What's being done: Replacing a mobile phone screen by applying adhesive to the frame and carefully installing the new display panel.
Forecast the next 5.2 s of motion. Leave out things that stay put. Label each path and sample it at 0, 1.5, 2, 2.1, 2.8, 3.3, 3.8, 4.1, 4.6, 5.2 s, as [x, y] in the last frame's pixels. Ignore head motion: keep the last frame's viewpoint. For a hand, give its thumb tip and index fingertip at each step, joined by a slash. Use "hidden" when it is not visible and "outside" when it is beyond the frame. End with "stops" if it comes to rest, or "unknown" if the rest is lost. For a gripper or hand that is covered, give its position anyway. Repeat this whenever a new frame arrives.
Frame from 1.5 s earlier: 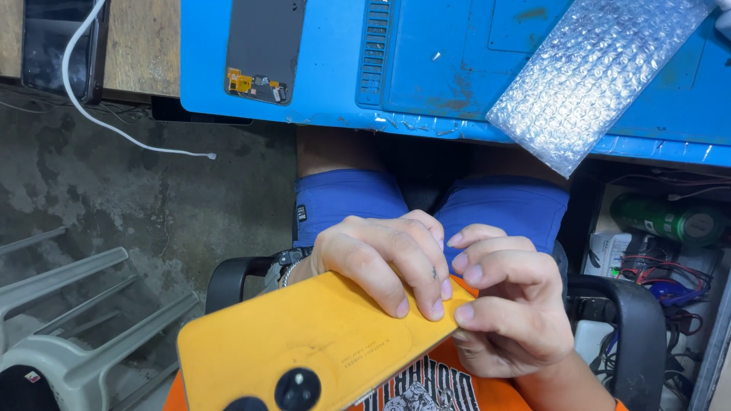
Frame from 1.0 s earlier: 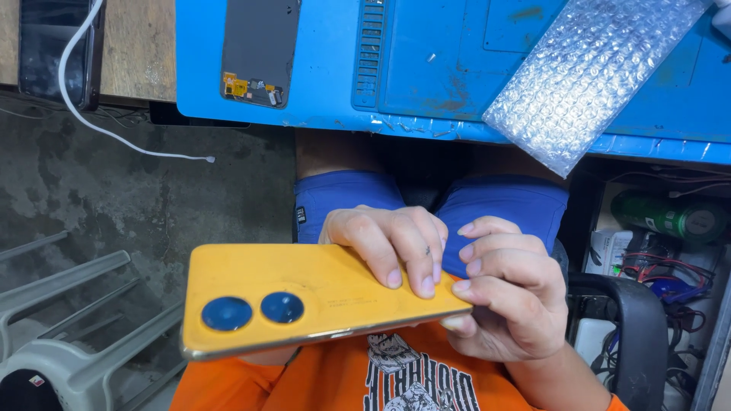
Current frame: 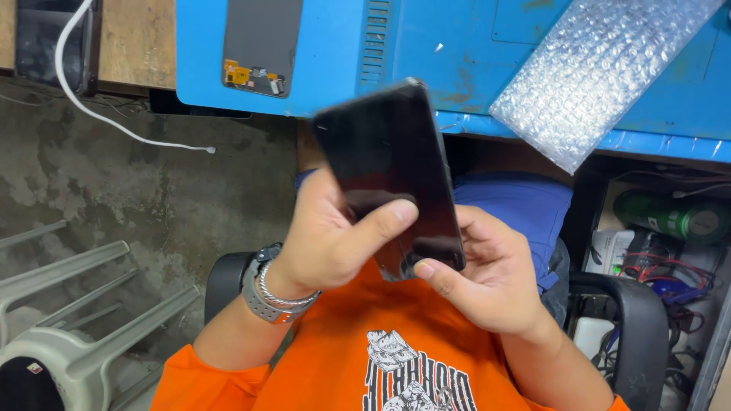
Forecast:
yellow-backed smartphone: [388, 177] [451, 194] [443, 185] [441, 185] [437, 191] [435, 211] [429, 227] [387, 248] [386, 288] [378, 295]
small translucent tape strip: hidden hidden hidden hidden hidden hidden [336, 170] [349, 161] [430, 220] [577, 264]
left hand: [408, 205]/[405, 192] [291, 119]/[297, 112] [299, 120]/[299, 112] [298, 121]/[299, 114] [298, 115]/[299, 115] [303, 118]/[302, 116] [339, 202]/[350, 171] [368, 252]/[374, 146] [405, 308]/[436, 218] [398, 301]/[415, 158]
right hand: [421, 266]/[426, 221] [443, 254]/[445, 208] [435, 243]/[435, 208] [434, 243]/[434, 202] [430, 252]/[432, 208] [431, 271]/[430, 230] [427, 285]/[416, 236] [406, 291]/[405, 260] [451, 267]/[429, 221] [636, 277]/[631, 281]

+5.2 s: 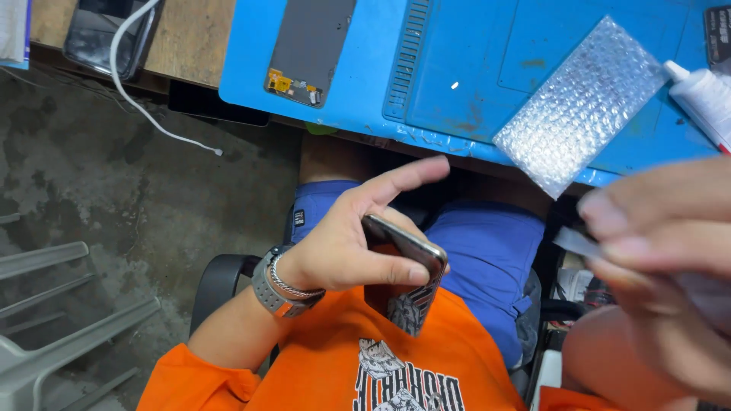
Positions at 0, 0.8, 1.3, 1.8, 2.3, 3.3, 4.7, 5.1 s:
yellow-backed smartphone: [404, 274] [409, 230] [409, 223] [406, 226] [410, 239] [405, 250] [405, 253] [404, 260]
small translucent tape strip: [578, 242] [462, 212] [463, 208] [462, 213] [457, 222] hidden hidden hidden
left hand: [426, 277]/[442, 163] [447, 232]/[436, 200] [449, 229]/[438, 197] [447, 226]/[437, 203] [444, 227]/[438, 207] [434, 245]/[430, 224] [434, 322]/[431, 323] [434, 325]/[428, 327]
right hand: [621, 251]/[619, 252] [477, 225]/[472, 227] [474, 222]/[474, 221] [472, 228]/[472, 226] [469, 228]/[468, 227] [474, 197]/[473, 195] [451, 322]/[461, 311] [465, 335]/[460, 332]

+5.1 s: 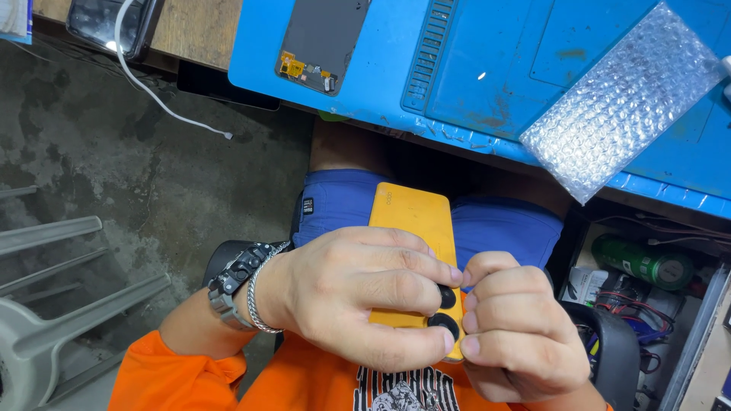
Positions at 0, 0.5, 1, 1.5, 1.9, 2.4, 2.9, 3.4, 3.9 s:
yellow-backed smartphone: [413, 268] [415, 275] [423, 278] [419, 269] [416, 275] [405, 248] [414, 258] [415, 251] [414, 249]
left hand: [443, 343]/[436, 344] [453, 348]/[440, 345] [447, 345]/[446, 342] [445, 322]/[428, 314] [438, 325]/[427, 305] [393, 289]/[392, 187] [316, 96]/[324, 101] [321, 111]/[327, 104] [325, 121]/[331, 112]
right hand: [475, 350]/[469, 346] [473, 353]/[464, 320] [465, 350]/[469, 339] [468, 329]/[472, 324] [455, 339]/[459, 292] [408, 281]/[409, 278] [407, 295]/[410, 288] [409, 288]/[411, 277] [409, 283]/[412, 278]

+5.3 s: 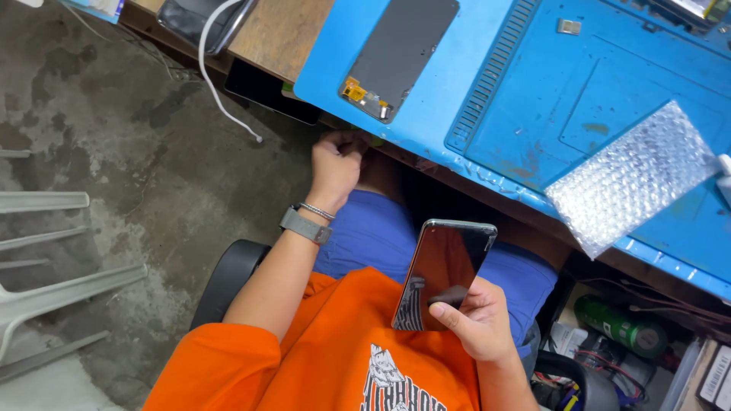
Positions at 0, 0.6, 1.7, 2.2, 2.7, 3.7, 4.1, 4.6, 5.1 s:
yellow-backed smartphone: [443, 276] [588, 287] [612, 287] [576, 294] [559, 286] [557, 270] [553, 267] [534, 269] [555, 311]
small metal SIM tray: [569, 26] [569, 26] [650, 242] [609, 248] [578, 231] [575, 211] [563, 204] [540, 206] hidden
left hand: [365, 140]/[368, 139] [565, 50]/outside [665, 246]/outside [607, 256]/[694, 181] [577, 253]/[657, 178] [579, 216]/[592, 171] [563, 210]/[579, 169] [543, 212]/[561, 163] [575, 277]/[590, 287]
right hand: [435, 306]/[434, 297] [558, 321]/[560, 316] [595, 322]/[578, 305] [554, 328]/[551, 323] [532, 320]/[534, 315] [528, 303]/[532, 285] [522, 296]/[531, 266] [510, 302]/[511, 273] [564, 347]/[516, 301]

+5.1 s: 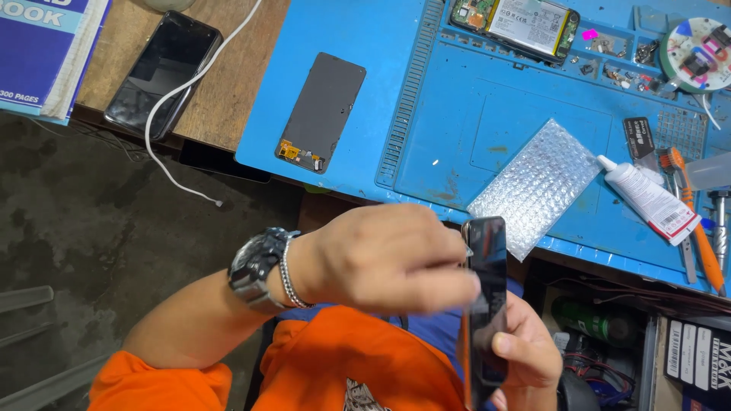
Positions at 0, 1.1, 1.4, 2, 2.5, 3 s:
yellow-backed smartphone: [485, 308] [481, 331] [468, 334] [444, 334] [463, 329] [459, 322]
small metal SIM tray: hidden [448, 287] [436, 289] [433, 289] [431, 289] hidden
left hand: [453, 271]/[468, 277] [429, 369]/[452, 365] [412, 363]/[436, 362] [431, 370]/[437, 351] [433, 295]/[461, 211] [431, 265]/[443, 195]
right hand: [495, 339]/[456, 307] [494, 366]/[475, 343] [481, 370]/[456, 340] [459, 374]/[435, 346] [470, 366]/[450, 343] [464, 361]/[451, 340]

